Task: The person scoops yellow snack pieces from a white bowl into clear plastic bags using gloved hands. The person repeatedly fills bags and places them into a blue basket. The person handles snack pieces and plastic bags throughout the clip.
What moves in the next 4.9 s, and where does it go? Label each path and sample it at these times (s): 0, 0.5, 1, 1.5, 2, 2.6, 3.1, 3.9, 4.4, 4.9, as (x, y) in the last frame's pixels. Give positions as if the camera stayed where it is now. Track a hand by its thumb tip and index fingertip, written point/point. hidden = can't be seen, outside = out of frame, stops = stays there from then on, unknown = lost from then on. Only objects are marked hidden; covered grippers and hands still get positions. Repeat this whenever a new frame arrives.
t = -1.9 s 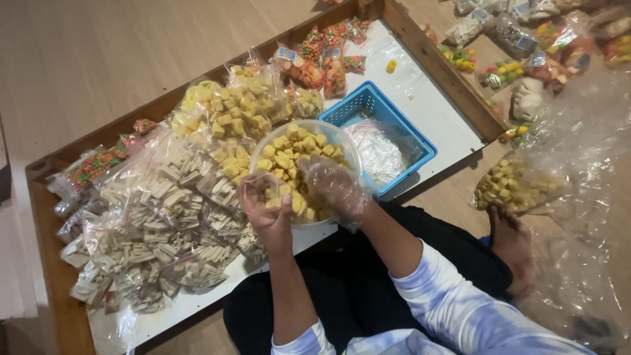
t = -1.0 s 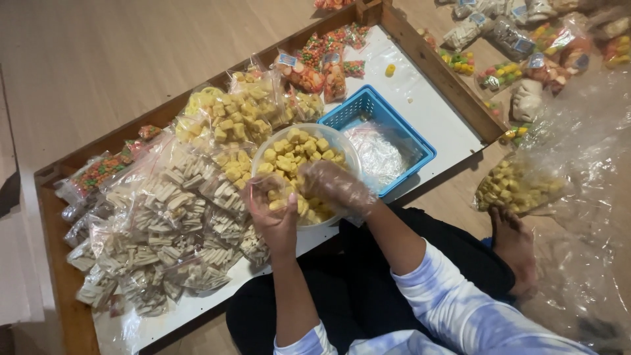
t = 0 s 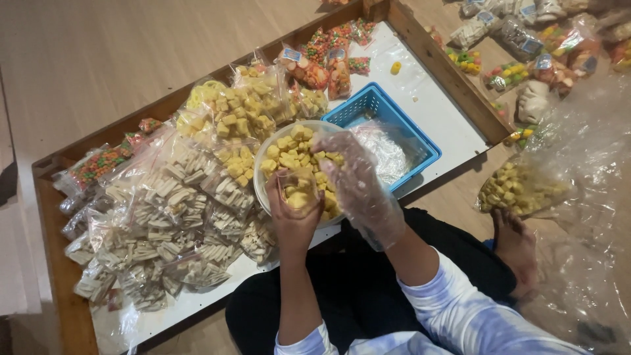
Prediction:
clear plastic zip bag: (297, 192) (299, 190) (300, 192) (303, 192) (300, 198) (239, 235) (257, 229) (261, 236) stops
left hand: (329, 196)/(285, 171) (322, 207)/(282, 179) (304, 194)/(292, 177) (294, 188)/(289, 188) (294, 193)/(293, 195) (190, 232)/(194, 234) (245, 204)/(236, 207) (375, 231)/(375, 229) (399, 143)/(391, 124) (400, 136)/(391, 129)
right hand: (323, 159)/(311, 149) (318, 174)/(312, 170) (324, 187)/(317, 179) (308, 171)/(308, 171) (309, 181)/(311, 184) (304, 167)/(301, 162) (308, 158)/(310, 152) (436, 123)/(438, 118) (446, 122)/(452, 119) (444, 122)/(451, 118)

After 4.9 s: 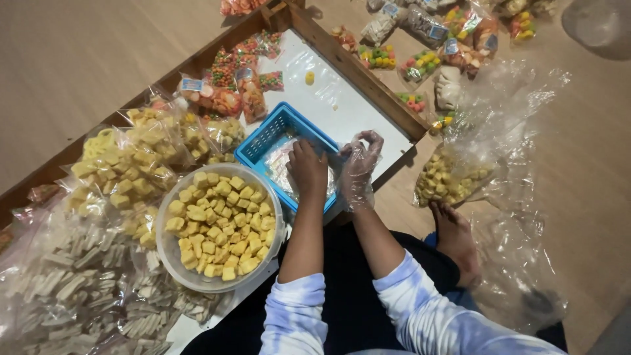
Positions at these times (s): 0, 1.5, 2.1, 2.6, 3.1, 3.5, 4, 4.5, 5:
clear plastic zip bag: hidden (274, 249) (199, 260) (196, 267) (208, 239) (203, 272) (193, 268) (198, 298) (164, 285)
left hand: (322, 154)/(311, 148) (289, 269)/(286, 262) (199, 273)/(209, 276) (195, 278)/(208, 289) (218, 277)/(194, 267) (173, 291)/(186, 281) (189, 281)/(123, 289) (238, 283)/(178, 280) (176, 289)/(129, 280)
right hand: (355, 139)/(361, 133) (272, 236)/(269, 232) (203, 308)/(200, 303) (207, 274)/(206, 273) (210, 241)/(204, 213) (216, 253)/(206, 234) (242, 251)/(223, 228) (203, 292)/(197, 268) (205, 244)/(205, 211)

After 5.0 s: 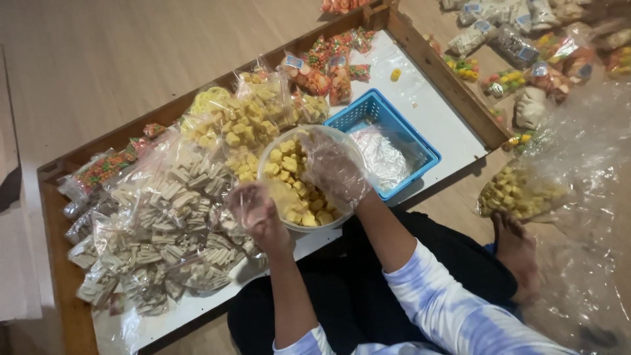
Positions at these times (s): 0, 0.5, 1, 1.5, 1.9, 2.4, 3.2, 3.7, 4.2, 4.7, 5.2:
clear plastic zip bag: (264, 200) (282, 194) (297, 193) (307, 184) (306, 184) (301, 187) (279, 199) (274, 216) (273, 216) (294, 188) (286, 189)
handful of yellow snack pieces: hidden hidden hidden (328, 141) (317, 163) (306, 170) hidden hidden hidden hidden hidden
left hand: (275, 204)/(238, 189) (302, 188)/(267, 175) (324, 192)/(287, 173) (327, 189)/(298, 175) (332, 194)/(297, 170) (328, 199)/(292, 174) (296, 206)/(255, 181) (265, 218)/(241, 193) (277, 219)/(240, 200) (311, 183)/(275, 171) (311, 183)/(282, 164)
right hand: (300, 176)/(302, 152) (312, 174)/(310, 165) (309, 187)/(306, 187) (320, 147)/(319, 132) (311, 166)/(308, 142) (315, 180)/(303, 150) (307, 167)/(300, 162) (302, 179)/(299, 174) (301, 192)/(302, 187) (310, 204)/(314, 198) (302, 180)/(298, 187)

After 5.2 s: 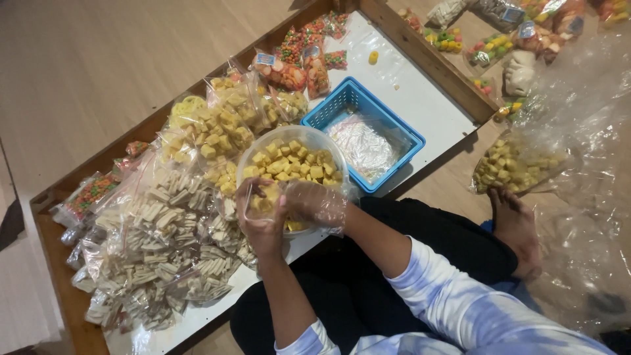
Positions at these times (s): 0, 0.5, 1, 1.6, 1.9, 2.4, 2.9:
clear plastic zip bag: (262, 202) (267, 206) (277, 197) (276, 192) (273, 196) (263, 214) (257, 207)
handful of yellow snack pieces: hidden (286, 161) (281, 180) (272, 175) hidden hidden hidden
left hand: (287, 192)/(255, 176) (265, 192)/(256, 189) (291, 196)/(259, 178) (298, 192)/(267, 173) (295, 192)/(264, 174) (250, 212)/(229, 191) (275, 191)/(238, 189)
right hand: (280, 188)/(279, 195) (288, 164)/(278, 150) (286, 164)/(275, 153) (277, 183)/(260, 165) (299, 157)/(295, 143) (304, 187)/(293, 178) (304, 218)/(300, 203)

